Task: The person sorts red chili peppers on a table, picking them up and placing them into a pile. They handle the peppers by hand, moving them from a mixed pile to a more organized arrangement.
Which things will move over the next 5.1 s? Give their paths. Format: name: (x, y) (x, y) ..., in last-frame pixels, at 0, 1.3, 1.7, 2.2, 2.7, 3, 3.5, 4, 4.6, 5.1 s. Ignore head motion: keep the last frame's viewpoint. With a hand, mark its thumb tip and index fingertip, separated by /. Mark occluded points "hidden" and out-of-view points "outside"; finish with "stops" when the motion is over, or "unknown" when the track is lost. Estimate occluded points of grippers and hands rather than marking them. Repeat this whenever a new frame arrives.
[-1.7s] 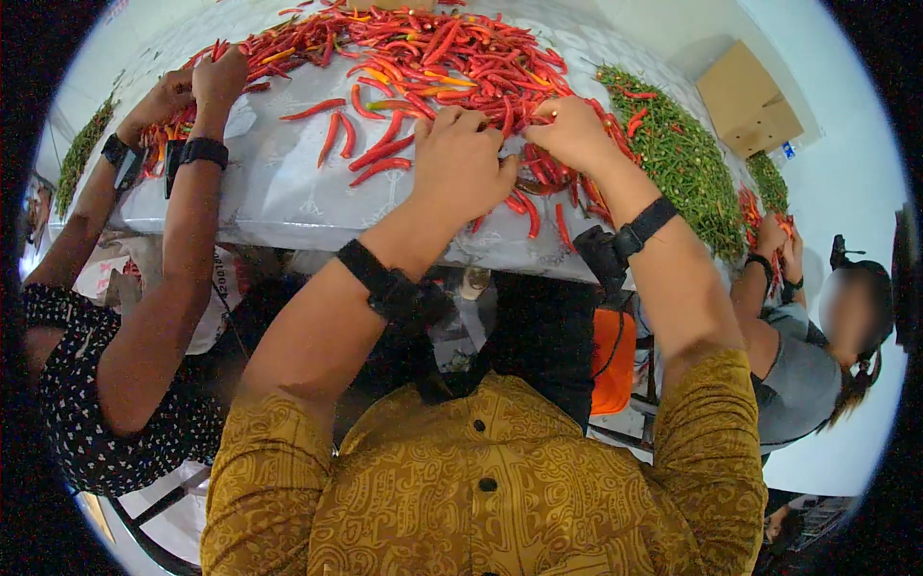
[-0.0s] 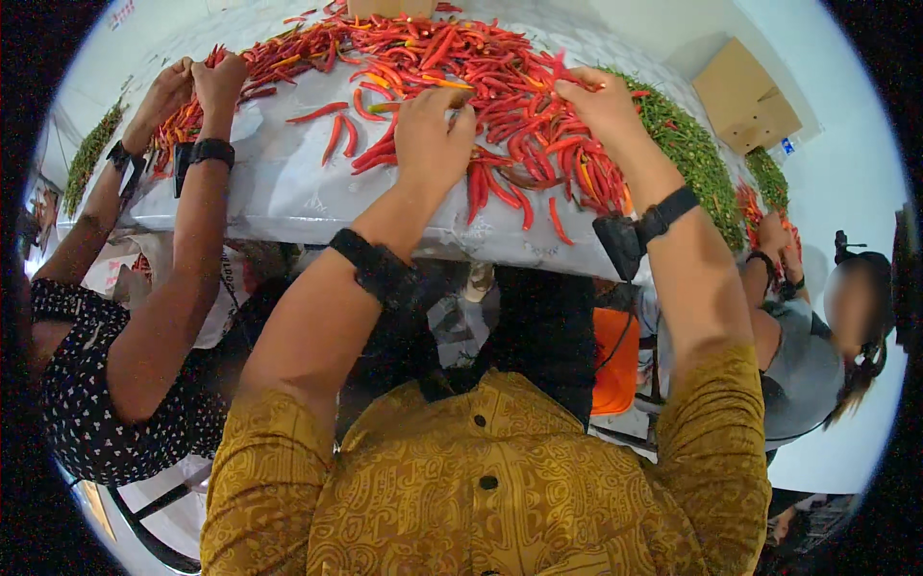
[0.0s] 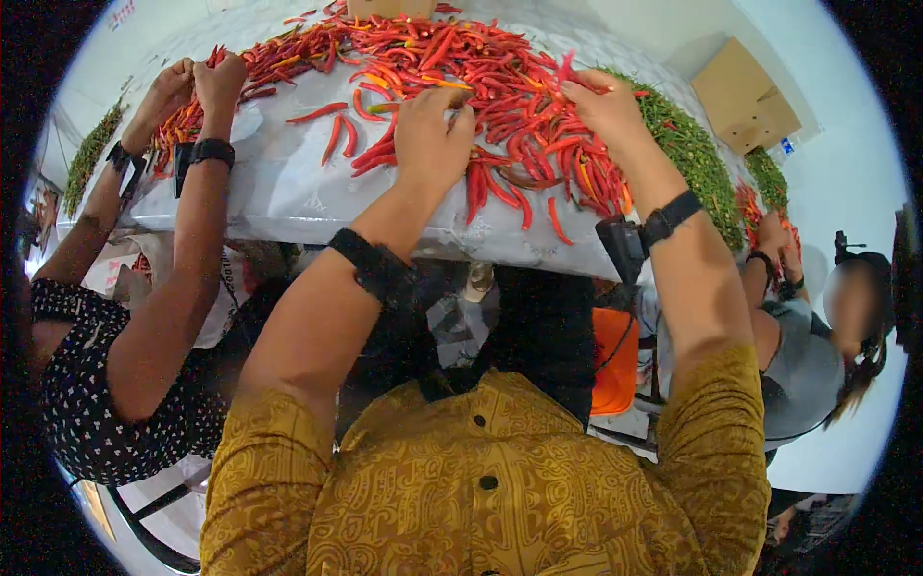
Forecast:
small bunch of red chilies: (570, 72) (640, 348) hidden hidden hidden hidden hidden hidden hidden hidden
left hand: (467, 110)/(463, 96) (477, 126)/(472, 105) (478, 130)/(477, 119) stops
right hand: (560, 83)/(556, 82) (645, 354)/(645, 343) (647, 258)/(647, 249) (575, 157)/(584, 152) (571, 153)/(574, 151) (575, 153)/(577, 151) (572, 185)/(582, 175) (557, 170)/(557, 151) (616, 167)/(617, 149) (595, 172)/(578, 138)

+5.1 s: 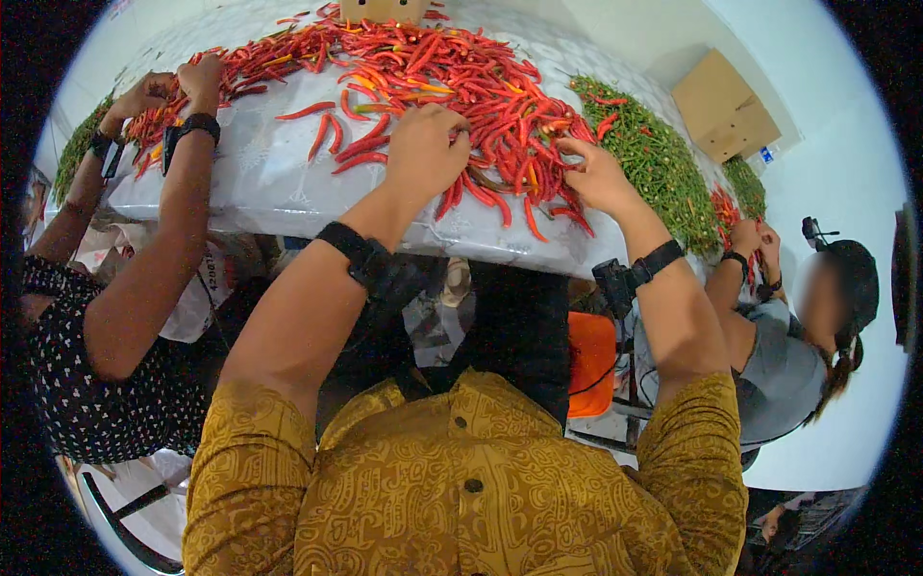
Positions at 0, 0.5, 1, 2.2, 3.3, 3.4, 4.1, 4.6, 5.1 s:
green chili stems: hidden hidden hidden (566, 147) (576, 167) (577, 168) (571, 157) hidden hidden
right hand: (572, 176)/(557, 143) (581, 126)/(573, 106) (531, 120)/(508, 86) (568, 155)/(558, 143) (572, 177)/(561, 160) (571, 178)/(561, 160) (577, 163)/(570, 150) (605, 157)/(600, 150) (581, 129)/(570, 113)

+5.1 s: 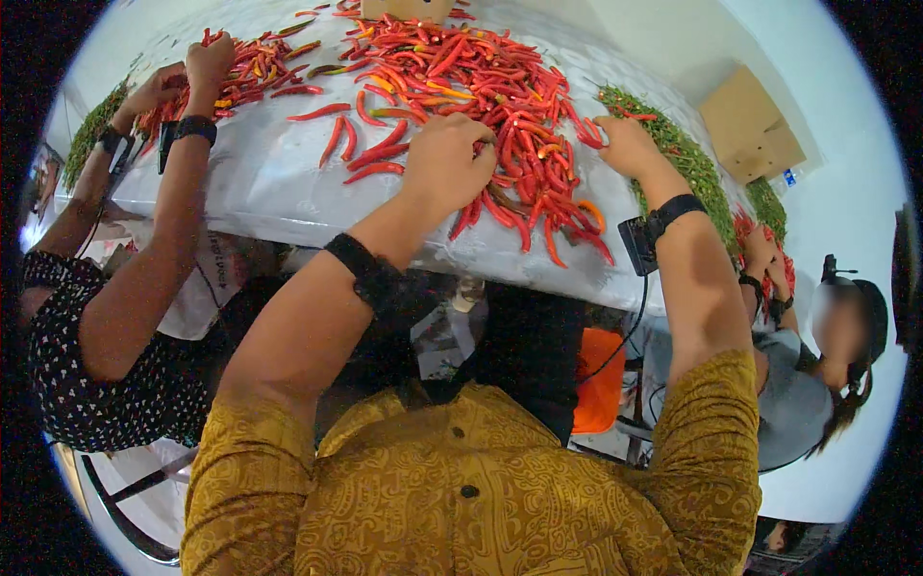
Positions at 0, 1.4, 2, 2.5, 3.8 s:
handful of red chilies: (564, 215) (564, 215) (562, 207) (503, 133) (510, 112)
left hand: (488, 148)/(486, 140) (528, 213)/(550, 189) (574, 261)/(587, 251) (478, 143)/(498, 132) (484, 149)/(491, 140)
right hand: (606, 143)/(595, 125) (634, 136)/(615, 116) (625, 138)/(608, 122) (630, 140)/(613, 124) (623, 124)/(612, 111)

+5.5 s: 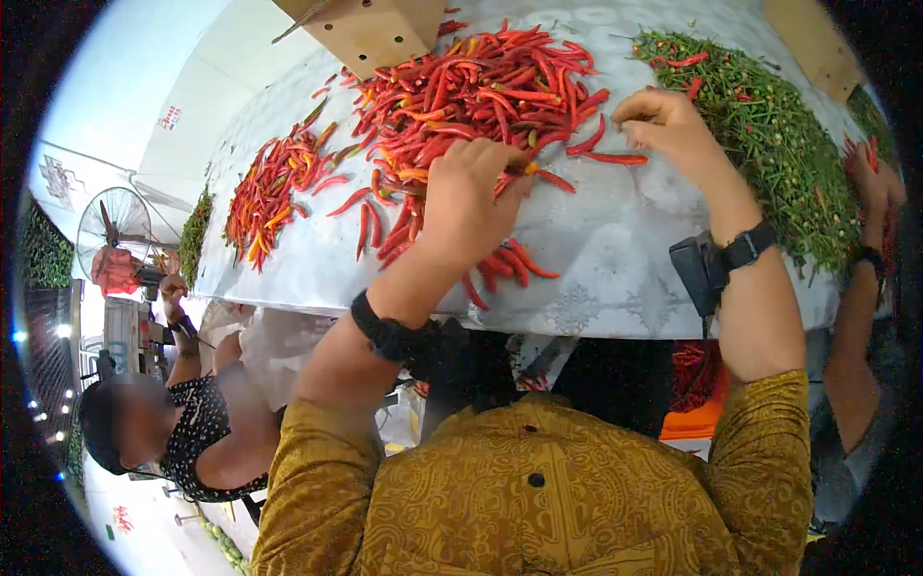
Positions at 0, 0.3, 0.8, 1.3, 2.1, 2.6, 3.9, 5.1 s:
yellow-orange chili: (525, 167) (538, 228) (526, 209) (536, 208) stops
green chili stems: hidden hidden hidden (619, 148) (615, 128) (614, 131) hidden hidden
short red chili: (694, 89) (694, 89) (694, 89) (694, 89) (694, 89) (694, 89) hidden (660, 108)
left hand: (517, 178)/(515, 161) (535, 237)/(533, 222) (518, 219)/(520, 200) (480, 294)/(474, 260) (533, 135)/(527, 114) (535, 138)/(530, 117) (558, 138)/(553, 114) (517, 129)/(520, 114)
right hand: (624, 125)/(614, 119) (616, 168)/(611, 150) (607, 167)/(599, 152) (608, 165)/(584, 138) (608, 138)/(594, 123) (602, 142)/(592, 125) (655, 71)/(647, 70) (642, 75)/(632, 65)

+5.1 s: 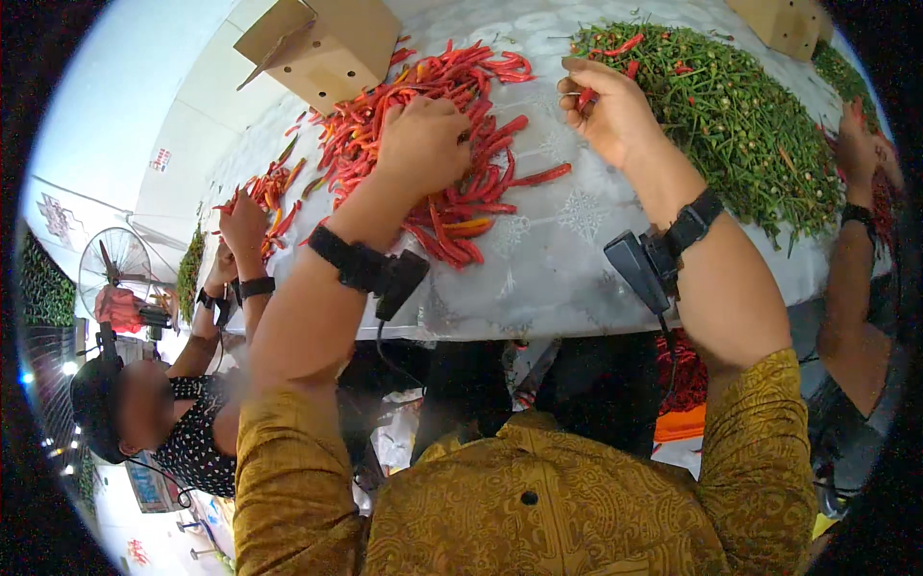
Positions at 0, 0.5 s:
left hand: (460, 144)/(464, 129) (465, 77)/(465, 56)

